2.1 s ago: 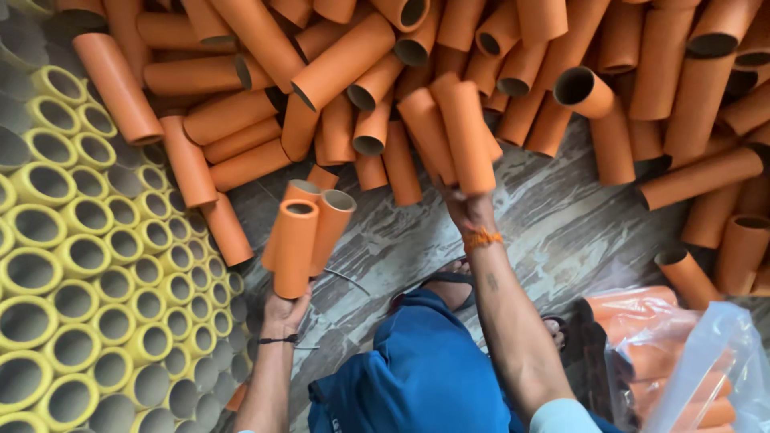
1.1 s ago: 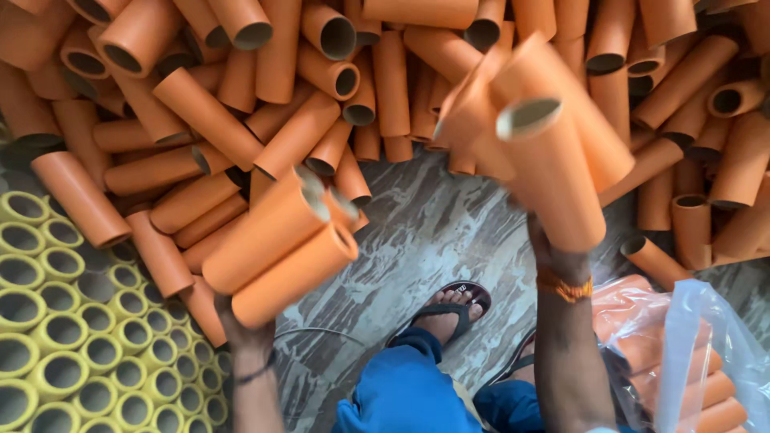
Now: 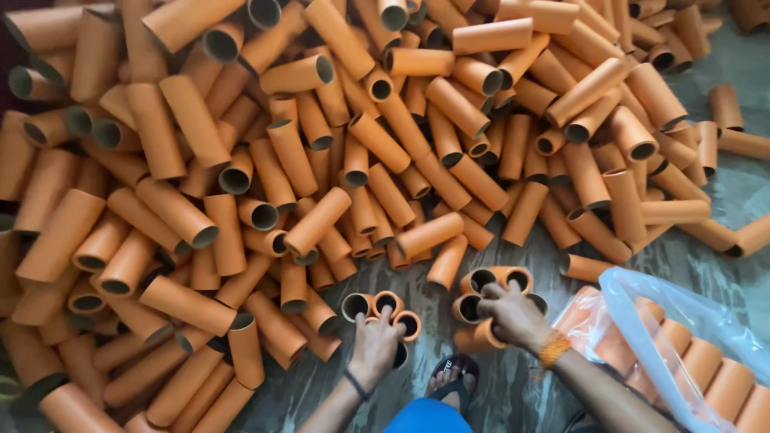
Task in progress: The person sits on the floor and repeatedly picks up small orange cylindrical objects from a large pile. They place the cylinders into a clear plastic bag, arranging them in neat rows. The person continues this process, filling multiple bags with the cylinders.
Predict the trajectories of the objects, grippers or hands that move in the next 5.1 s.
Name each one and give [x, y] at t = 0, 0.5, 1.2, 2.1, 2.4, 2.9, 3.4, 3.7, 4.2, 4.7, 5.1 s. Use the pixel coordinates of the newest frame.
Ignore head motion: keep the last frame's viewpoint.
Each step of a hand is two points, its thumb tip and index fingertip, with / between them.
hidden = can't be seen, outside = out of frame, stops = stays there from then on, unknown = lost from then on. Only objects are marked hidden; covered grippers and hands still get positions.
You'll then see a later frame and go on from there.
clear plastic bag of orange tubes: [668, 355] [668, 355] [668, 355] [695, 315] [716, 329] [722, 346] [739, 340] [751, 364] [754, 373] [744, 371] [738, 369]
bunch of orange tubes: [381, 322] [416, 305] [726, 300] [714, 312] [714, 312] [714, 312] [714, 312] hidden hidden hidden hidden
bunch of orange tubes: [496, 307] [536, 320] outside outside outside outside outside hidden hidden hidden hidden
orange tube: hidden hidden hidden hidden hidden hidden hidden hidden outside outside [702, 303]
left hand: [397, 331]/[398, 334] [421, 321]/[433, 312] [734, 370]/[752, 366] [670, 228]/[660, 214] [660, 286]/[642, 272] [690, 287]/[691, 269] [689, 259]/[687, 253] [697, 285]/[706, 266] [713, 287]/[719, 268] [711, 280]/[719, 263] [703, 282]/[705, 260]
right hand: [498, 311]/[481, 305] [555, 333]/[550, 321] [755, 412]/outside outside outside outside outside [721, 361]/[734, 335] [636, 309]/[647, 298] [761, 408]/outside [656, 329]/[646, 312]

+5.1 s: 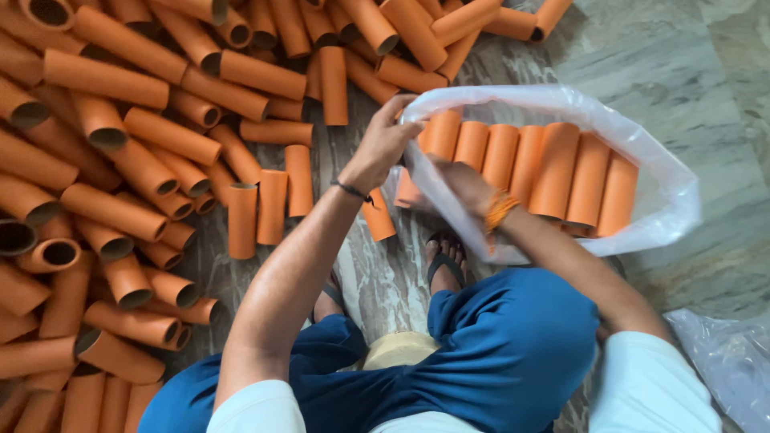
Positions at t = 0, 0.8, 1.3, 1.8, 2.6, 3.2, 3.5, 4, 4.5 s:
clear plastic bag of orange tubes: [541, 172] [480, 177] stops
bunch of orange tubes: hidden [238, 209] [252, 223] [138, 178] [205, 276] [206, 270] [215, 267] [100, 211] [202, 268]
bunch of orange tubes: hidden [360, 210] [315, 199] [287, 196] [191, 162] [195, 157] [245, 160] [239, 173] [273, 186]
left hand: [420, 124]/[421, 100] [235, 254]/[243, 224] [267, 246]/[267, 242] [170, 211]/[171, 202] [209, 316]/[210, 311] [204, 312]/[203, 301] [216, 304]/[209, 302] [119, 243]/[106, 242] [227, 274]/[229, 273]
right hand: [426, 184]/[417, 174] [373, 232]/[368, 216] [314, 219]/[310, 222] [298, 217]/[297, 223] [219, 159]/[209, 170] [227, 165]/[229, 163] [276, 169]/[269, 170] [246, 198]/[251, 183] [288, 205]/[270, 195]

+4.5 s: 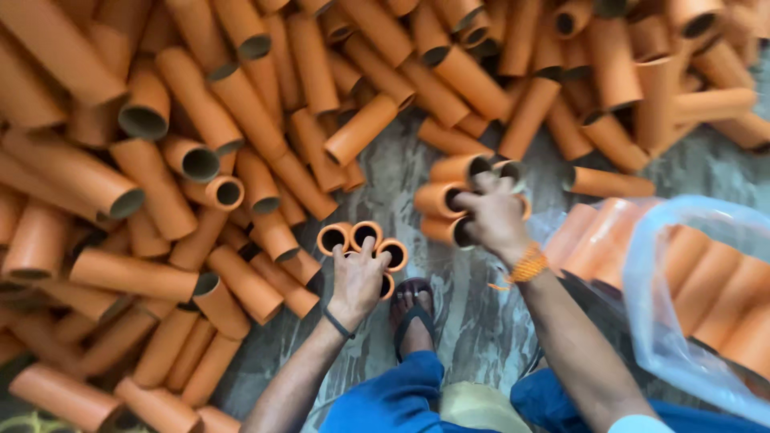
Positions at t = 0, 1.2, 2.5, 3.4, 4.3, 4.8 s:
clear plastic bag of orange tubes: [674, 295] [674, 295] [632, 240] [715, 244] [708, 253] [666, 251]
bunch of orange tubes: [363, 253] [730, 216] [754, 267] stops
bunch of orange tubes: [467, 198] outside outside outside outside hidden
left hand: [378, 267]/[380, 266] [685, 318]/[714, 291] [652, 143]/[632, 135] [673, 156]/[672, 149] outside outside
right hand: [469, 223]/[458, 206] [734, 337]/[754, 328] outside outside outside outside

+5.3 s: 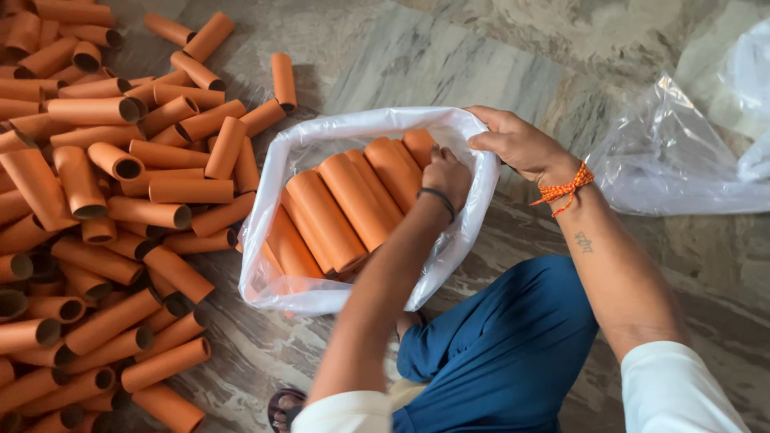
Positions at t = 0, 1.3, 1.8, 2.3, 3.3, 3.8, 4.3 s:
clear plastic bag of orange tubes: [365, 208] [383, 213] [361, 207] [355, 239] stops
bunch of orange tubes: hidden hidden hidden hidden outside outside [201, 432]
bunch of orange tubes: hidden hidden hidden hidden [173, 375] [147, 352] [153, 335]
orange tube: hidden [297, 244] [221, 288] hidden hidden hidden hidden
left hand: [459, 182]/[451, 164] [225, 275]/[224, 271] [192, 277]/[184, 263] [155, 328]/[121, 309] outside outside outside
right hand: [473, 146]/[449, 124] [322, 288]/[287, 266] [248, 324]/[221, 307] [195, 282]/[203, 277] [198, 366]/[190, 346] [166, 347]/[169, 348] [169, 314]/[165, 304]

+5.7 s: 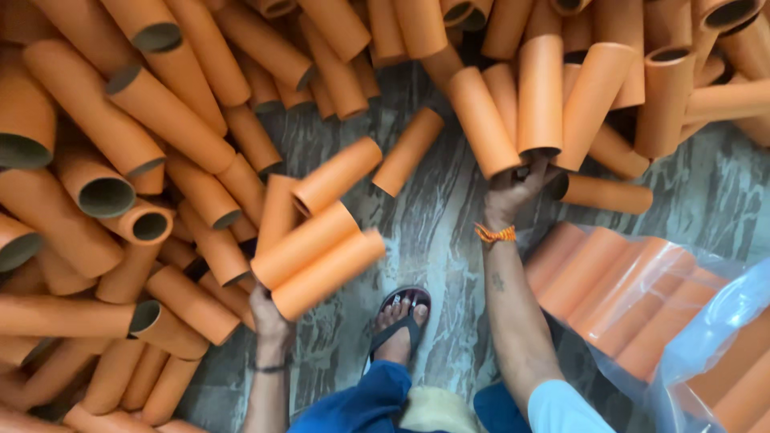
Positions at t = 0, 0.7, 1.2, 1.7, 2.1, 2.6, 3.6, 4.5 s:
clear plastic bag of orange tubes: [668, 325] [668, 325] [668, 325] [668, 325] [668, 325] [668, 325] [725, 344] [746, 322]
bunch of orange tubes: [315, 247] [320, 216] [284, 290] [377, 397] hidden outside outside outside
bunch of orange tubes: [539, 106] [487, 135] [405, 356] outside hidden outside outside outside
left hand: [289, 274]/[285, 258] [300, 245]/[305, 232] [303, 252]/[307, 239] [346, 290]/[351, 277] outside outside [768, 212]/[728, 194] [759, 237]/[720, 221]
right hand: [513, 154]/[535, 143] [529, 164]/[545, 146] [456, 319]/[445, 299] [471, 341]/[454, 327] outside outside outside outside

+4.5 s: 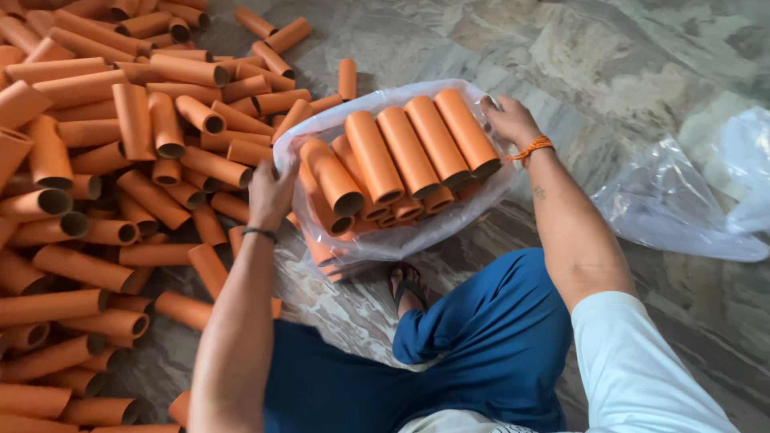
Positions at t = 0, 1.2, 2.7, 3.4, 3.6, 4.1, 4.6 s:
clear plastic bag of orange tubes: [395, 180] [368, 182] [415, 174] [393, 203] [384, 205] [355, 243] [248, 323]
orange tube: hidden hidden hidden [444, 166] [378, 190] [291, 241] hidden
left hand: [297, 161]/[287, 171] [421, 208]/[424, 171] [246, 188]/[246, 188] [250, 215]/[256, 216] [258, 204]/[252, 195] [248, 231]/[232, 203] outside
right hand: [488, 105]/[490, 113] [490, 136]/[479, 133] [562, 94]/[564, 77] [463, 196]/[432, 167] [404, 216]/[377, 186] [304, 249]/[298, 236] [16, 392]/[2, 369]

